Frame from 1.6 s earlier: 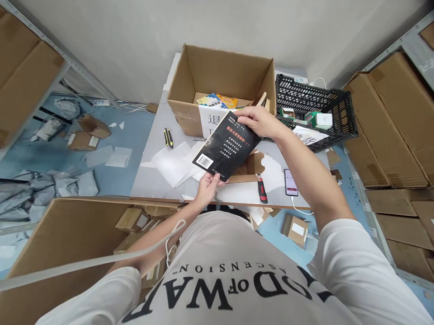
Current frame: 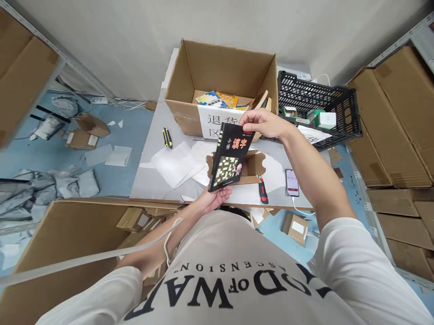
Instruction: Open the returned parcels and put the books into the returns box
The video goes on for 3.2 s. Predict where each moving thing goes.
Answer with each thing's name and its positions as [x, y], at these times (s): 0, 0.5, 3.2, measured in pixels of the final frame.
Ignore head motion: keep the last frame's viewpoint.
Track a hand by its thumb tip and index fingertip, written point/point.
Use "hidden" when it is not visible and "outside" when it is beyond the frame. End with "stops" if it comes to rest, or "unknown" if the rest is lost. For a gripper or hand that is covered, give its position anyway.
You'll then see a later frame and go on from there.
white foam wrapping sheet: [176, 164] [176, 164] [202, 168]
left hand: [226, 183]/[226, 185] [223, 183]/[228, 190] [217, 185]/[212, 171]
right hand: [240, 131]/[238, 128] [241, 129]/[239, 134] [247, 184]/[248, 182]

